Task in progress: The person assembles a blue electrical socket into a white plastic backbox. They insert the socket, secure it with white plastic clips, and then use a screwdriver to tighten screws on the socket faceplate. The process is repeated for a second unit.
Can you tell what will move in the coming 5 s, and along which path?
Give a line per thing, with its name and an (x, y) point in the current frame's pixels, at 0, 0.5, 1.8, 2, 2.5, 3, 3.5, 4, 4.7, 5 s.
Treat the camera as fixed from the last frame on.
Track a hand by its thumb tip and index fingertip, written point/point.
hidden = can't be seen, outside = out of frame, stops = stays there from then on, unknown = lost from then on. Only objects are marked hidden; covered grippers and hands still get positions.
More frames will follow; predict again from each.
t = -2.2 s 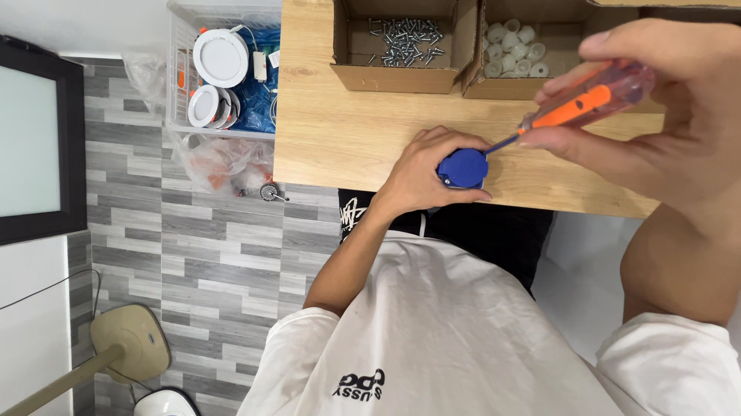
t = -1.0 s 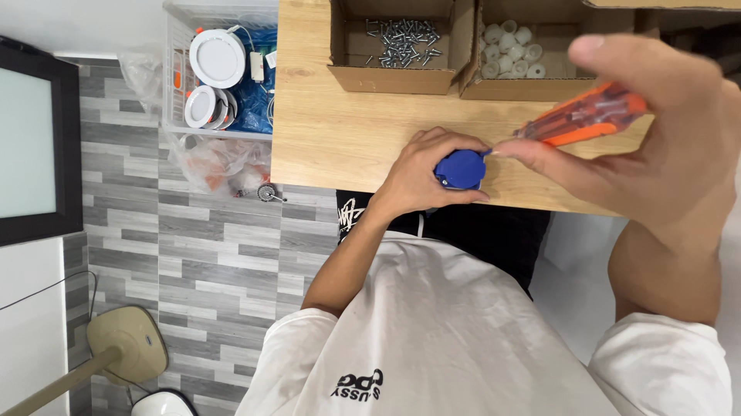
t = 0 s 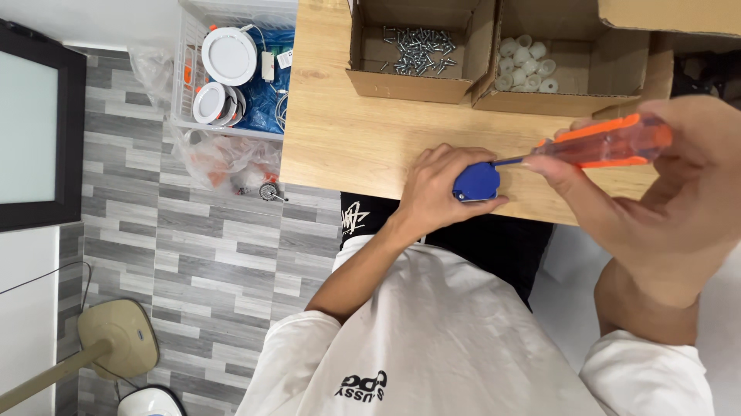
orange-handled screwdriver: (579, 148) (650, 178) (556, 64) (570, 78) (620, 108) (542, 74) (518, 58) (578, 91) (609, 135) (610, 135)
blue socket in white backbox: (477, 183) (475, 184) (471, 157) stops
small silver screw: hidden hidden hidden hidden hidden hidden hidden (453, 30) (453, 41) (461, 44)
left hand: (505, 201)/(490, 159) (504, 199)/(486, 161) (491, 176)/(467, 134) (491, 175)/(467, 133) (478, 173)/(455, 128) (486, 175)/(466, 132) (486, 175)/(467, 132) (473, 172)/(455, 129) (464, 55)/(446, 26) (460, 48)/(459, 34)
right hand: (527, 155)/(636, 119) (672, 193)/(677, 174) (546, 63)/(589, 49) (567, 82)/(626, 81) (633, 109)/(713, 115) (537, 81)/(578, 78) (515, 64)/(545, 57) (576, 97)/(633, 106) (628, 150)/(683, 166) (634, 149)/(681, 162)

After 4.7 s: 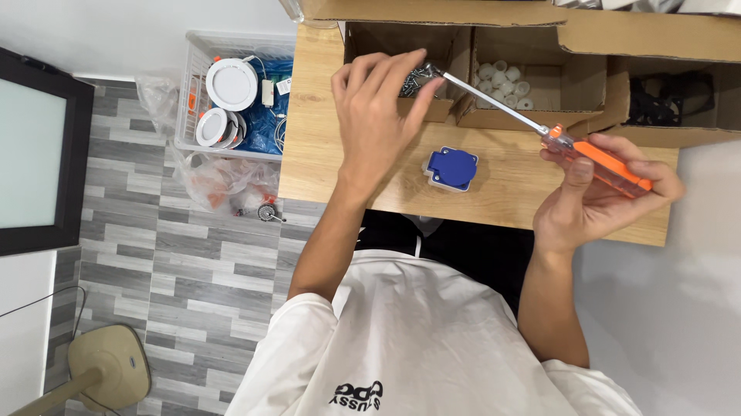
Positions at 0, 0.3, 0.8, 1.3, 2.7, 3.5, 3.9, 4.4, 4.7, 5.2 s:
orange-handled screwdriver: (567, 144) (570, 144) (550, 163) (528, 213) (526, 239) (574, 252) (628, 241) (613, 180) (592, 179) (565, 177)
blue socket in white backbox: (452, 169) (452, 169) (452, 169) (452, 169) (452, 169) (452, 169) (458, 183) (458, 207) stops
small silver screw: (428, 67) (436, 69) (427, 90) (408, 169) (403, 203) (446, 263) (485, 229) (488, 187) (489, 184) (495, 190)
left hand: (440, 79)/(423, 56) (437, 73)/(435, 61) (426, 93)/(428, 86) (407, 166)/(407, 156) (403, 207)/(400, 201) (445, 228)/(446, 215) (465, 198)/(479, 175) (488, 235)/(471, 182) (489, 245)/(473, 187) (483, 246)/(485, 194)
right hand: (584, 156)/(632, 169) (590, 156)/(632, 166) (577, 177)/(600, 183) (554, 227)/(577, 222) (551, 252)/(583, 247) (607, 257)/(652, 228) (681, 256)/(666, 214) (612, 180)/(614, 160) (582, 190)/(679, 135) (563, 201)/(608, 129)

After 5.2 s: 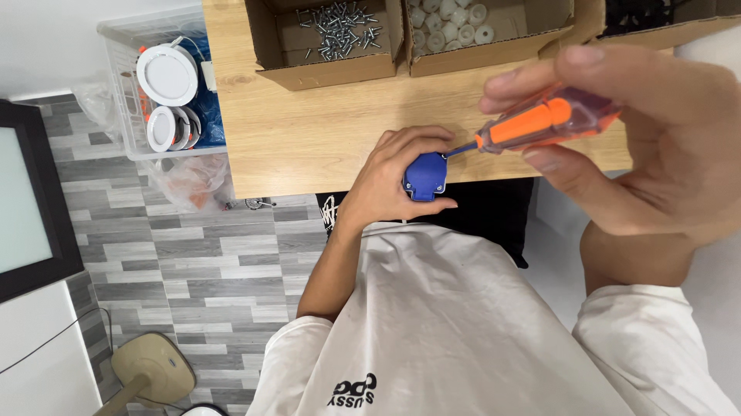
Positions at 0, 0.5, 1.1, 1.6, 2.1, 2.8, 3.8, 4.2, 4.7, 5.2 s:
orange-handled screwdriver: (527, 125) (534, 126) (528, 127) (520, 129) (532, 110) (532, 134) (499, 169) (517, 154) (505, 155) (514, 135)
small silver screw: (445, 156) (447, 155) (443, 157) (442, 159) (437, 161) stops
right hand: (531, 151)/(569, 53) (450, 142)/(520, 70) (500, 163)/(518, 66) (453, 154)/(514, 66) (492, 139)/(540, 34) (530, 157)/(535, 71) (551, 160)/(504, 155) (467, 171)/(505, 104) (509, 171)/(490, 114) (450, 146)/(487, 69)

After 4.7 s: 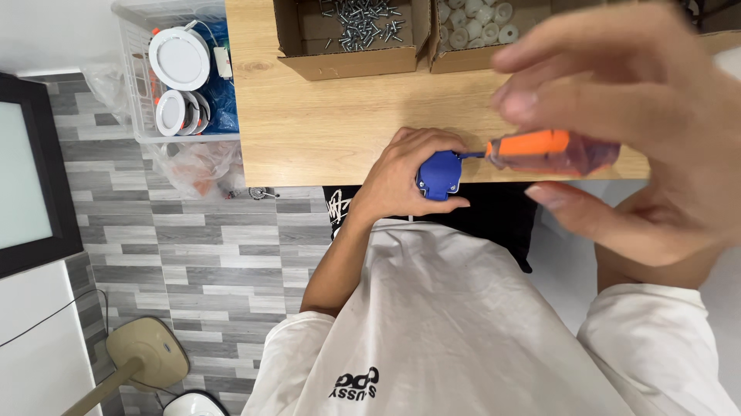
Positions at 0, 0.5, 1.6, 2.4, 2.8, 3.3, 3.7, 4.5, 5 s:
orange-handled screwdriver: (535, 151) (541, 134) (530, 139) (524, 160) (528, 158) (532, 141) (520, 137) (532, 142) (513, 160)
right hand: (536, 169)/(523, 109) (473, 142)/(519, 65) (457, 178)/(518, 77) (453, 162)/(497, 112) (543, 164)/(497, 113) (466, 168)/(510, 130) (549, 132)/(512, 105) (543, 151)/(519, 107) (496, 180)/(505, 121)

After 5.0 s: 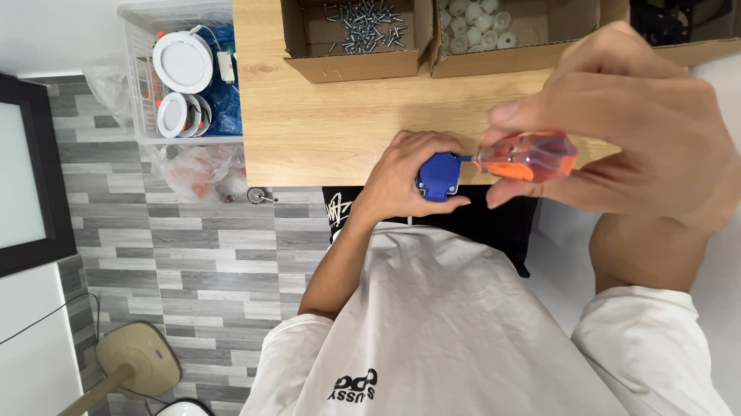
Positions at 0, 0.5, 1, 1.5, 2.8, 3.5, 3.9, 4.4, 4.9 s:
orange-handled screwdriver: (514, 158) (515, 176) (540, 161) (652, 149) (508, 161) stops
blue socket in white backbox: (438, 176) (436, 178) (437, 177) (437, 176) (446, 156) (453, 169) (448, 166) (454, 167) (448, 172)
left hand: (470, 204)/(464, 154) (468, 196)/(460, 156) (465, 200)/(458, 154) (467, 197)/(456, 152) (435, 184)/(431, 120) (448, 196)/(441, 140) (445, 187)/(436, 126) (447, 197)/(441, 135) (443, 208)/(431, 135)
right hand: (497, 178)/(507, 121) (473, 205)/(516, 149) (472, 184)/(478, 161) (686, 162)/(615, 148) (455, 187)/(470, 130) (474, 180)/(473, 146) (463, 193)/(471, 132) (480, 186)/(475, 126) (469, 203)/(472, 127)

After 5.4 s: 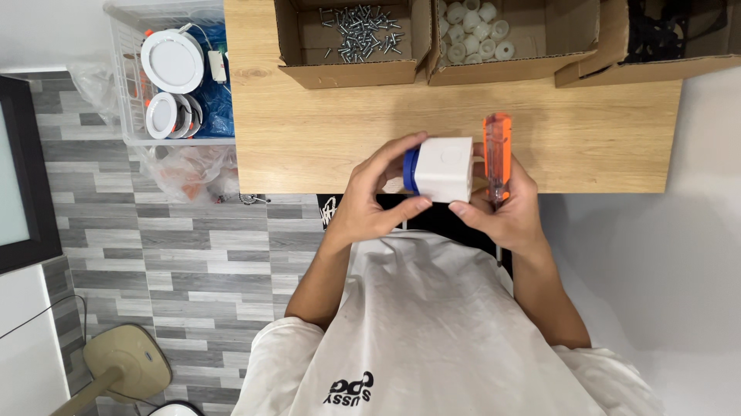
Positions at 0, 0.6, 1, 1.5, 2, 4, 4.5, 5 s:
orange-handled screwdriver: (499, 180) (495, 182) (471, 184) (494, 139) (497, 126) (511, 127) stops
blue socket in white backbox: (440, 169) (439, 178) (412, 180) (216, 160) (166, 109) (202, 123) stops
left hand: (433, 202)/(423, 136) (434, 221)/(430, 138) (417, 213)/(406, 137) (197, 165)/(200, 116) (156, 105)/(157, 102) unknown
right hand: (456, 204)/(475, 146) (452, 211)/(469, 139) (438, 206)/(454, 151) (487, 142)/(475, 123) (484, 133)/(482, 110) (488, 135)/(491, 111) stops

